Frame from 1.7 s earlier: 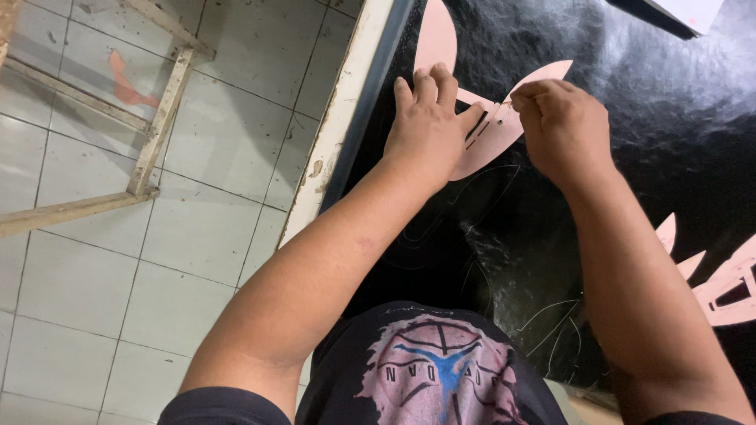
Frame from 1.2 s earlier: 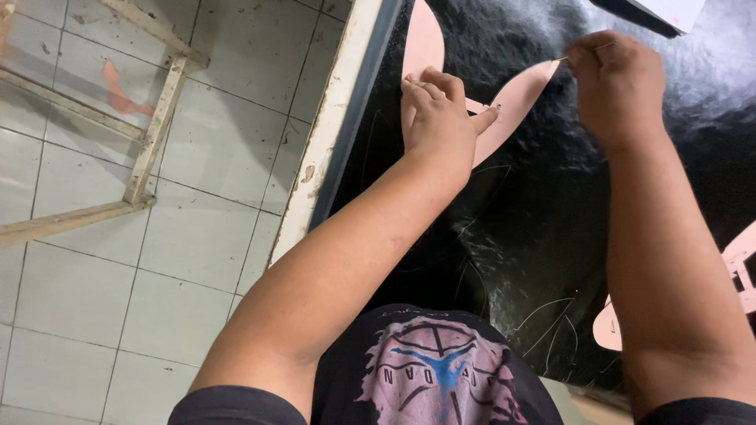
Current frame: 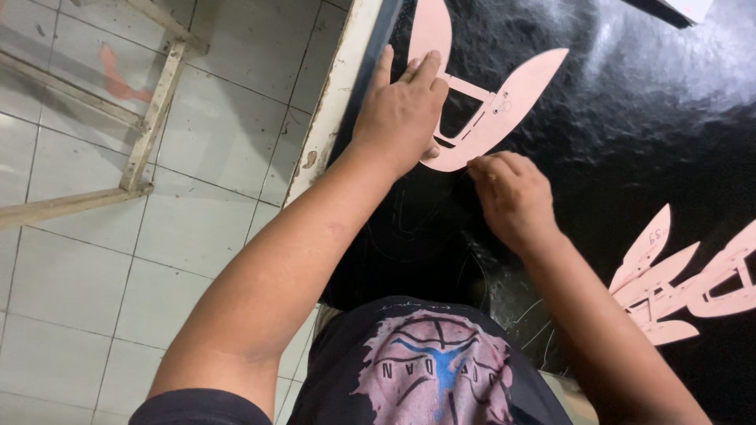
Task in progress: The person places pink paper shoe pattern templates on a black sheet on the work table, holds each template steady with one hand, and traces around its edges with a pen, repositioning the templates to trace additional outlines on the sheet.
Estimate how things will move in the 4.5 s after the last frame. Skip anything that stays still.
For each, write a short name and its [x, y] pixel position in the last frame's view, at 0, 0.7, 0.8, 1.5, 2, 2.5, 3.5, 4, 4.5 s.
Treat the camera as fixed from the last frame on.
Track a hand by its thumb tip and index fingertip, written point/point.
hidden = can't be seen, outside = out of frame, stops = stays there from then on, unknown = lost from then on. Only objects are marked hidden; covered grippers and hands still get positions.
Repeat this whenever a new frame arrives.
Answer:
thin gold pen: [477, 166] [456, 146] [453, 143] [431, 123] [438, 131] [445, 140] [495, 133] [492, 127] [471, 93]
left hand: [431, 149]/[436, 84] [422, 112]/[434, 87] [419, 97]/[429, 93] [465, 114]/[453, 102] [427, 113]/[425, 112] [424, 122]/[422, 121] [424, 125]/[420, 121] [425, 122]/[422, 116] [427, 130]/[425, 120]
right hand: [475, 172]/[476, 167] [433, 165]/[431, 160] [459, 174]/[456, 170] [421, 131]/[416, 121] [500, 81]/[500, 82] [453, 147]/[451, 139] [485, 136]/[488, 130] [489, 129]/[492, 124] [461, 95]/[465, 88]

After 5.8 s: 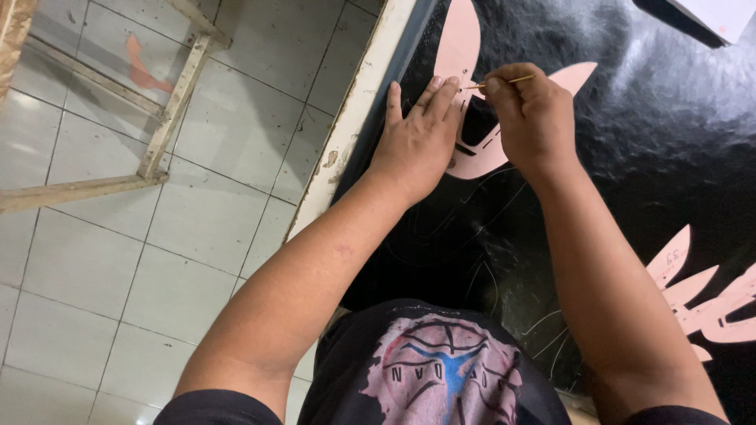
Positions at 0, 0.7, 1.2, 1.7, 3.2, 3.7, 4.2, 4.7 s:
thin gold pen: [496, 83] [485, 70] [578, 104] [561, 107] [543, 186] [579, 318] stops
left hand: [448, 145]/[448, 120] [446, 150]/[455, 97] [450, 156]/[457, 101] [450, 159]/[456, 99] [448, 149]/[452, 94] [410, 173]/[420, 144] [364, 258]/[371, 224] [364, 260]/[371, 226]
right hand: [492, 80]/[492, 80] [487, 66]/[491, 63] [563, 106]/[580, 98] [550, 104]/[558, 101] [533, 200]/[529, 180] [566, 315]/[585, 308] [571, 311]/[587, 300] [572, 314]/[587, 303]

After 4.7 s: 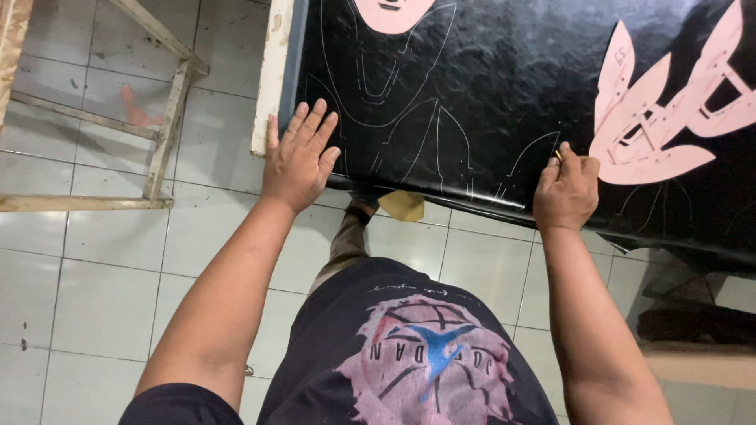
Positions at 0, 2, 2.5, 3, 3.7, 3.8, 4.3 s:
thin gold pen: [558, 155] [614, 282] hidden hidden hidden hidden [478, 43]
pink shoe template with red print: hidden [628, 255] [598, 242] outside outside stops
right hand: [553, 156]/[562, 137] [613, 280]/[617, 281] [601, 255]/[611, 259] outside [628, 163]/[616, 156] [592, 163]/[580, 155] [474, 48]/[479, 37]

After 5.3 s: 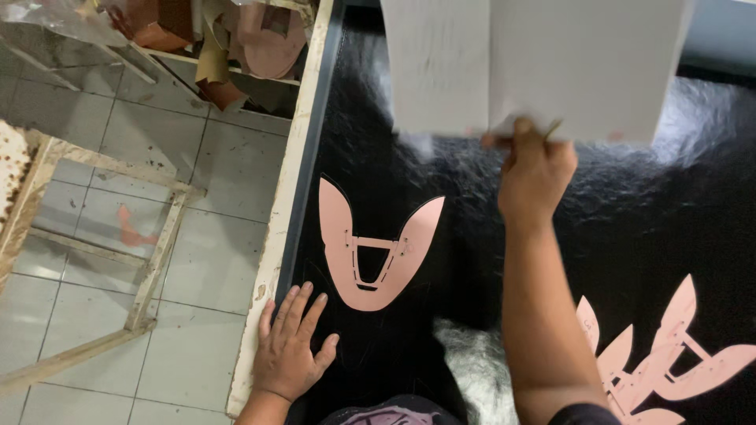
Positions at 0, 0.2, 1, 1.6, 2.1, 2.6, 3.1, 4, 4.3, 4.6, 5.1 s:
pink shoe template marked 40: [373, 254] [373, 254] [376, 251] [370, 213] [398, 162] [392, 163] stops
thin gold pen: [550, 130] [549, 77] [439, 220] [469, 223] [470, 139] [470, 126] [477, 130] stops
open lined notebook: [508, 65] [516, 45] [492, 79] stops
left hand: [333, 336]/[322, 295] [333, 335]/[322, 294] [379, 314]/[348, 265] [372, 247]/[365, 237] [352, 177]/[337, 138] [348, 178]/[341, 143] stops
right hand: [525, 122]/[520, 123] [529, 76]/[527, 79] [428, 253]/[448, 221] [465, 222]/[454, 235] [449, 146]/[455, 141] [453, 139]/[473, 108] stops

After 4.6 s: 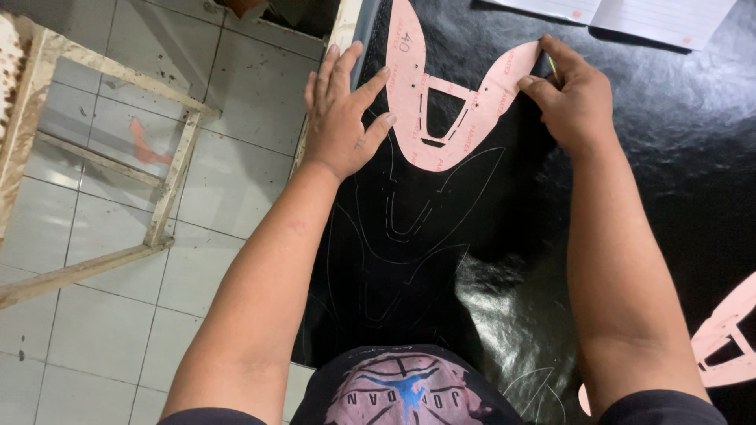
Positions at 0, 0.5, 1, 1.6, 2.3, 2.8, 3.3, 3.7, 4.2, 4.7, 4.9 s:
thin gold pen: [553, 68] [554, 68] [553, 67] [544, 67] [473, 20] outside [433, 27] [450, 62] [455, 72] [448, 131] [479, 117]
left hand: [393, 119]/[389, 76] [392, 118]/[388, 74] [392, 117]/[388, 74] [394, 117]/[405, 101] [439, 160]/[430, 122] [425, 127]/[423, 86] [418, 111]/[414, 67] [418, 98]/[416, 67] [413, 101]/[413, 69] [409, 113]/[412, 66] [415, 104]/[413, 63]
right hand: [523, 83]/[550, 38] [524, 83]/[550, 38] [524, 83]/[550, 39] [523, 86]/[548, 41] [397, 89]/[391, 84] outside outside [440, 66]/[441, 59] [447, 76]/[448, 70] [445, 135]/[445, 127] [466, 120]/[468, 121]

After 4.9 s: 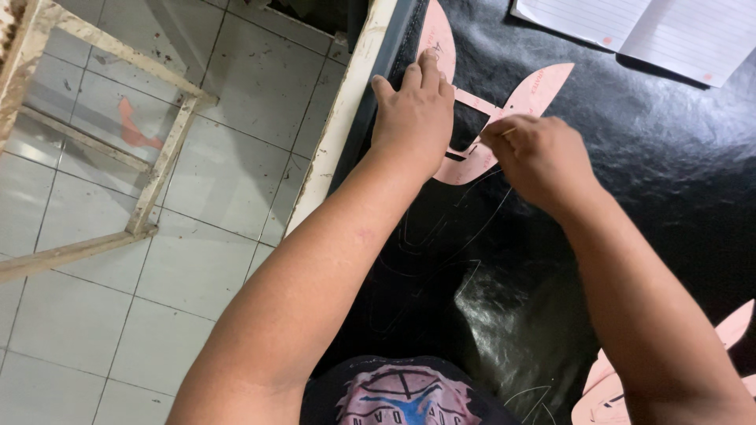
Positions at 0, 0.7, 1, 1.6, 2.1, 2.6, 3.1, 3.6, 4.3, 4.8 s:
thin gold pen: [501, 133] [536, 95] [532, 103] [602, 50] [551, 118] [499, 186] hidden hidden hidden [468, 110]
left hand: [435, 114]/[437, 72] [450, 143]/[484, 96] [448, 145]/[484, 97] [445, 133]/[483, 99] [443, 134]/[484, 96] [444, 119]/[467, 86] [428, 152]/[436, 82] [425, 114]/[441, 88] [428, 127]/[441, 80] [453, 152]/[454, 121]
right hand: [487, 135]/[488, 136] [517, 98]/[520, 96] [518, 105]/[520, 102] [596, 53]/[592, 57] [567, 89]/[564, 97] [484, 184]/[484, 179] [497, 172]/[500, 169] [445, 184]/[447, 177] [447, 183]/[446, 179] [483, 112]/[479, 108]

